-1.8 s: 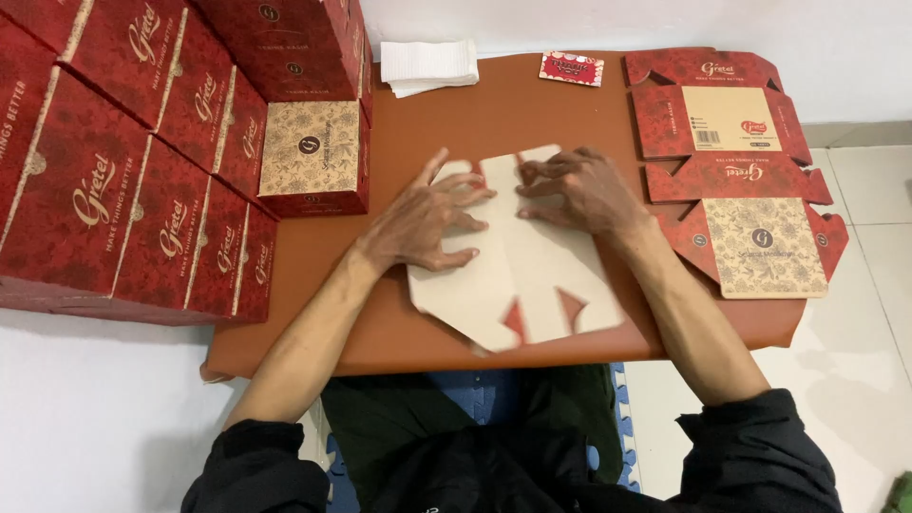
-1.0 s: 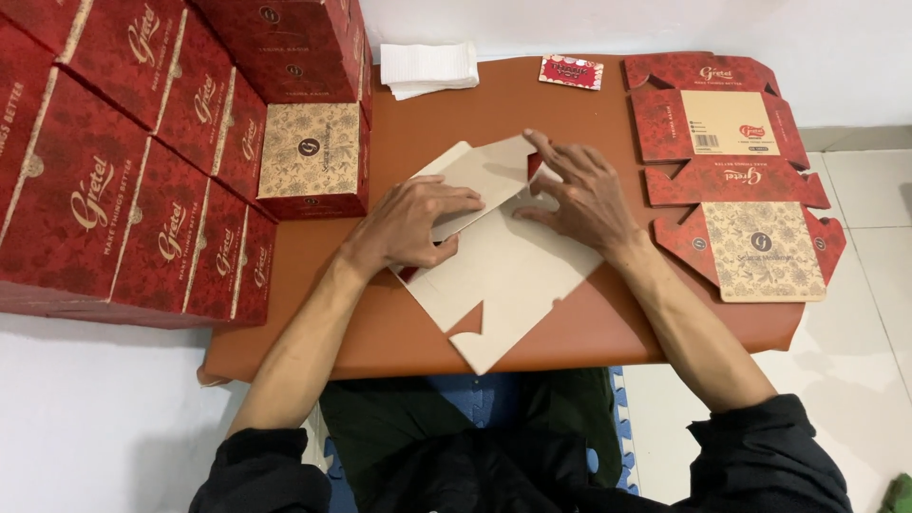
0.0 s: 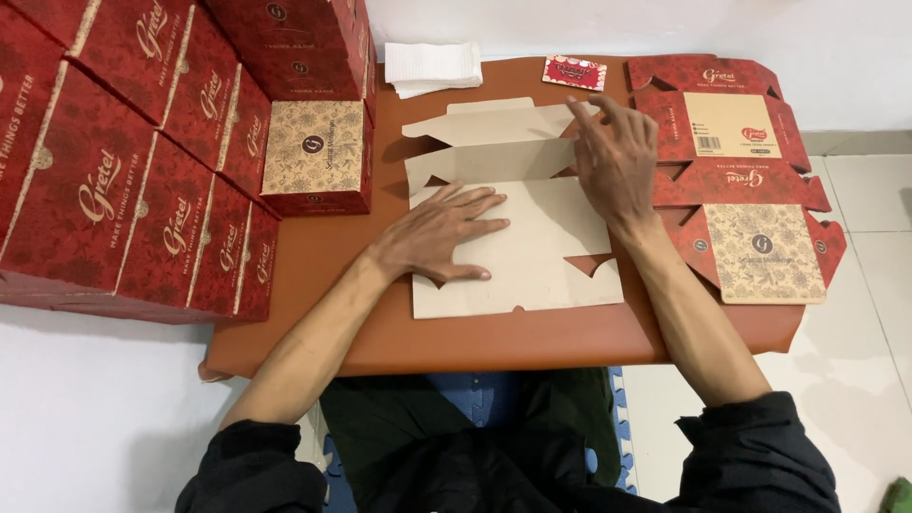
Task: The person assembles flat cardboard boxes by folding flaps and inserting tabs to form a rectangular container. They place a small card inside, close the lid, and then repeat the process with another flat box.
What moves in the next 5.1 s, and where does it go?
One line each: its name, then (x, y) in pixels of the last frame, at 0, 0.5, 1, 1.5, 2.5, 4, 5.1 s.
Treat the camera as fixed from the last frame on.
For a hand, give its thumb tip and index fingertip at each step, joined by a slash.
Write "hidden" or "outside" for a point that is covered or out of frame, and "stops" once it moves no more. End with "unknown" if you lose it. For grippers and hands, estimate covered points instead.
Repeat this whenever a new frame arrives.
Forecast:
red and cream cardboard box: (513, 211) (509, 186) stops
left hand: (491, 278)/(507, 225) (483, 246)/(494, 200) (483, 234)/(485, 188) (486, 235)/(501, 216) (482, 223)/(465, 234) (471, 277)/(473, 266) (474, 298)/(469, 250)
right hand: (582, 129)/(569, 98) (567, 177)/(595, 192) (579, 190)/(593, 216) (528, 252)/(530, 240) (557, 272)/(547, 249) (498, 261)/(542, 247) (563, 239)/(565, 225)

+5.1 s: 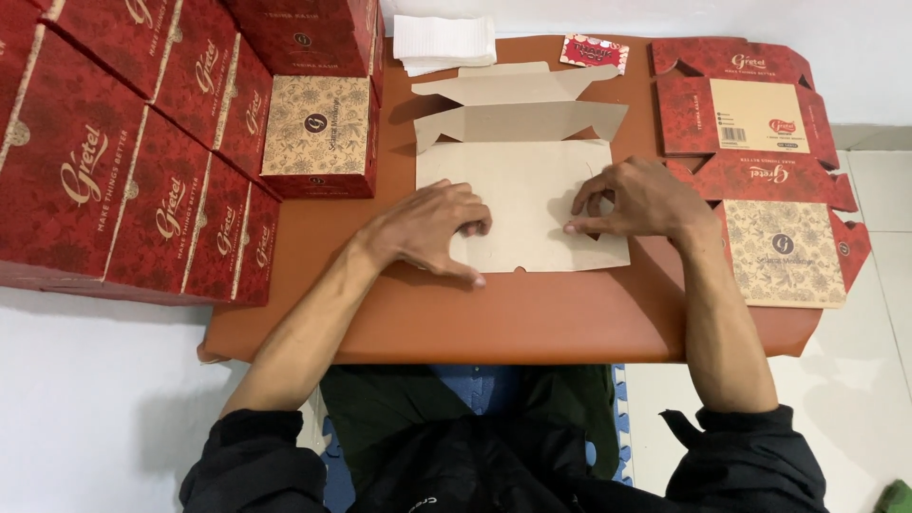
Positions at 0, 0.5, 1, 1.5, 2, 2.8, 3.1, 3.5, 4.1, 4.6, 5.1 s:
red and cream cardboard box: (516, 171) (517, 169) (516, 152) (515, 149) (516, 146) (513, 171) (513, 179) (508, 186) stops
left hand: (480, 289)/(477, 239) (489, 259)/(489, 230) (471, 187)/(494, 164) (503, 220)/(512, 168) (511, 227)/(519, 174) (479, 275)/(493, 268) (501, 252)/(504, 232) (493, 251)/(507, 205) (495, 249)/(510, 207) (495, 250)/(510, 207) (493, 248)/(516, 200)
right hand: (575, 230)/(578, 215) (547, 269)/(536, 220) (547, 189)/(544, 153) (511, 202)/(515, 148) (509, 205)/(514, 148) (604, 122)/(590, 153) (598, 124)/(595, 164) (601, 122)/(587, 116) (584, 262)/(545, 164) (582, 239)/(558, 143) (545, 218)/(541, 198)

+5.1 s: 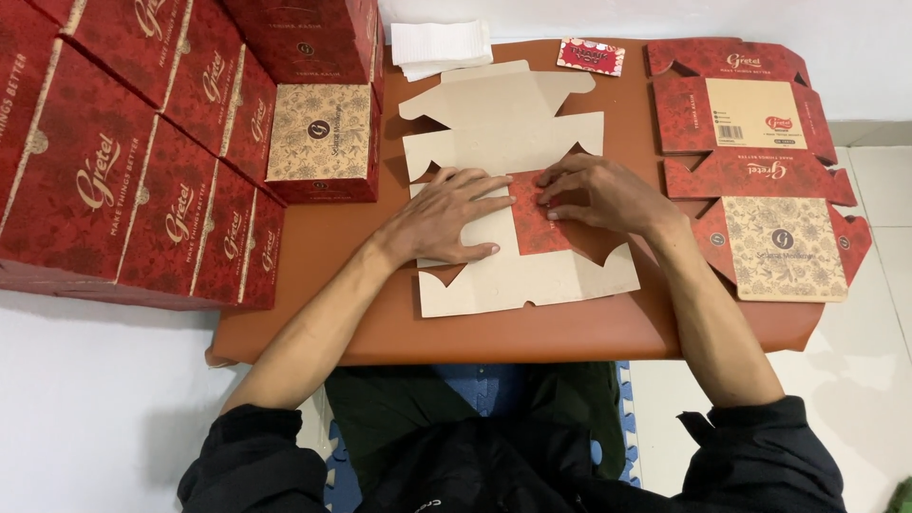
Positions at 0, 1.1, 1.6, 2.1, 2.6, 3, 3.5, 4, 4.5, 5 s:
red and cream cardboard box: (513, 192) (512, 191) (509, 190) (511, 192) (511, 191) (511, 190) (512, 190) (526, 198) (599, 162) (599, 165)
left hand: (494, 250)/(515, 202) (450, 170)/(439, 181) (452, 171)/(443, 165) (471, 219)/(486, 181) (462, 194)/(467, 190) (469, 245)/(469, 233) (479, 273)/(502, 205) (458, 252)/(502, 208) (492, 239)/(527, 206) (468, 260)/(500, 210)
right hand: (544, 220)/(540, 200) (518, 246)/(517, 185) (516, 244)/(517, 184) (516, 248)/(513, 184) (519, 246)/(503, 218) (516, 247)/(500, 216) (577, 148)/(585, 99) (648, 103)/(632, 127) (726, 108)/(781, 75) (590, 191)/(587, 186)

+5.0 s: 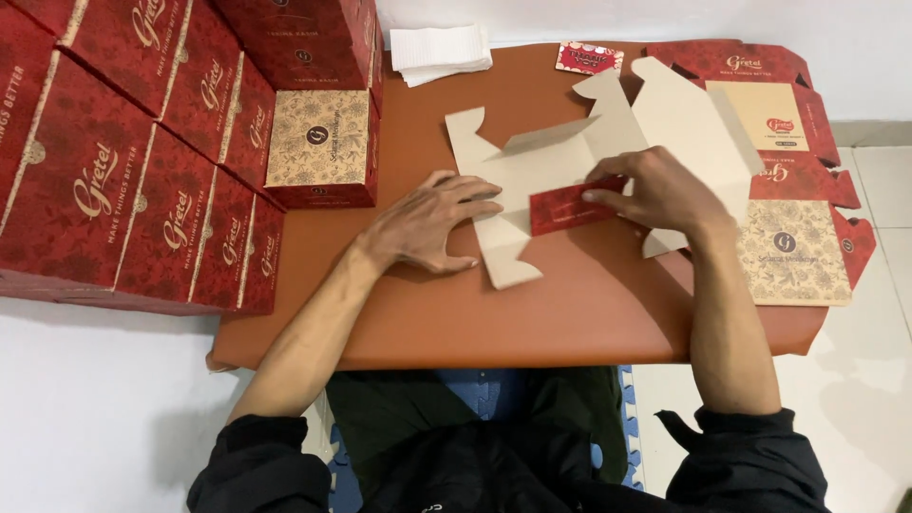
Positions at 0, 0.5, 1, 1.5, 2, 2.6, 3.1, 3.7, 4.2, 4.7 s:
red and cream cardboard box: (598, 168) (578, 166) (579, 168) (576, 168) (578, 165) (568, 163) (546, 151) (543, 151) (538, 167) (526, 187)
left hand: (468, 264)/(500, 213) (489, 205)/(493, 185) (494, 207)/(501, 192) (503, 209)/(501, 199) (509, 212)/(515, 189) (503, 203)/(495, 184) (501, 209)/(501, 184) (502, 212)/(507, 185) (519, 239)/(527, 212) (444, 187)/(467, 171)
right hand: (590, 194)/(587, 188) (552, 194)/(537, 181) (528, 205)/(529, 198) (530, 210)/(528, 204) (548, 200)/(537, 182) (633, 224)/(584, 193) (562, 202)/(561, 192) (542, 206)/(556, 192) (540, 231)/(542, 219) (572, 211)/(573, 202)

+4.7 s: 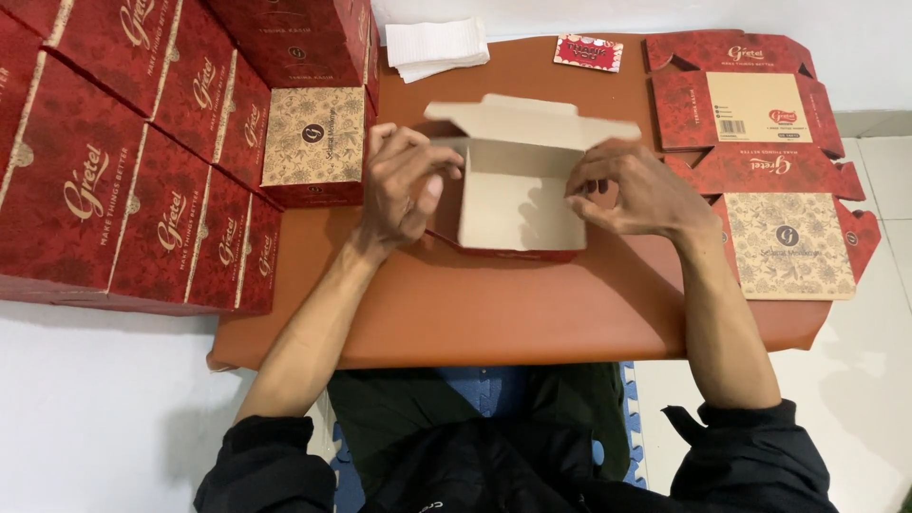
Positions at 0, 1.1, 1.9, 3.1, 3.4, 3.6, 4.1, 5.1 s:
red and cream cardboard box: (522, 182) (498, 149) (502, 148) (502, 152) (502, 150) (505, 146) (496, 150) (493, 151)
left hand: (438, 184)/(462, 167) (475, 199)/(477, 194) (492, 231)/(506, 182) (493, 215)/(499, 171) (504, 230)/(510, 175) (469, 223)/(504, 182) (493, 207)/(478, 206) (487, 191)/(480, 190)
right hand: (568, 205)/(570, 197) (576, 223)/(533, 190) (562, 181)/(569, 186) (546, 187)/(557, 188) (543, 189)/(552, 181) (567, 177)/(575, 166) (546, 194)/(559, 181) (541, 200)/(552, 183)

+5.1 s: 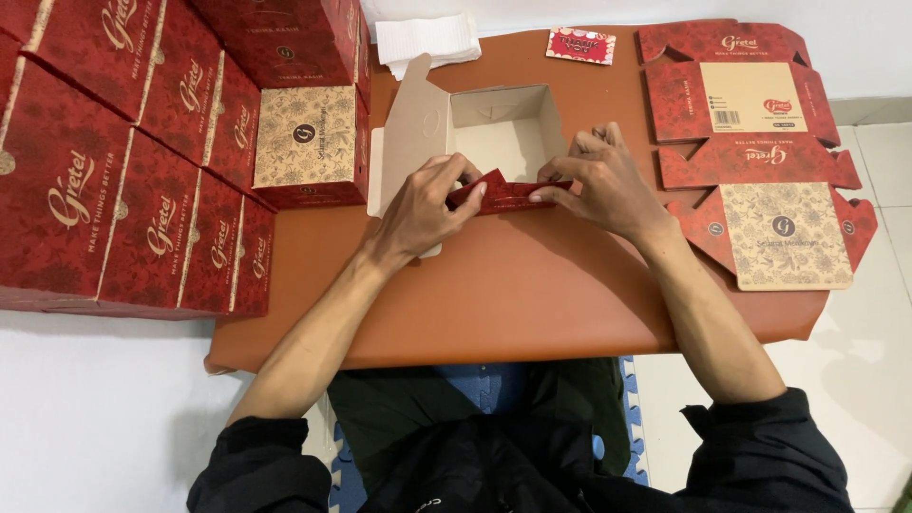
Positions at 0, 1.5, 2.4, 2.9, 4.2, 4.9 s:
red and cream cardboard box: (487, 147) (492, 148) (518, 185) (525, 187) (517, 144) (513, 164)
left hand: (482, 187)/(474, 186) (499, 206)/(502, 199) (475, 207)/(478, 213) (425, 153)/(457, 153) (428, 136)/(420, 103) (450, 158)/(448, 113)
right hand: (536, 195)/(548, 178) (517, 205)/(524, 203) (574, 164)/(578, 152) (597, 111)/(599, 117) (603, 109)/(627, 74) (581, 152)/(581, 93)

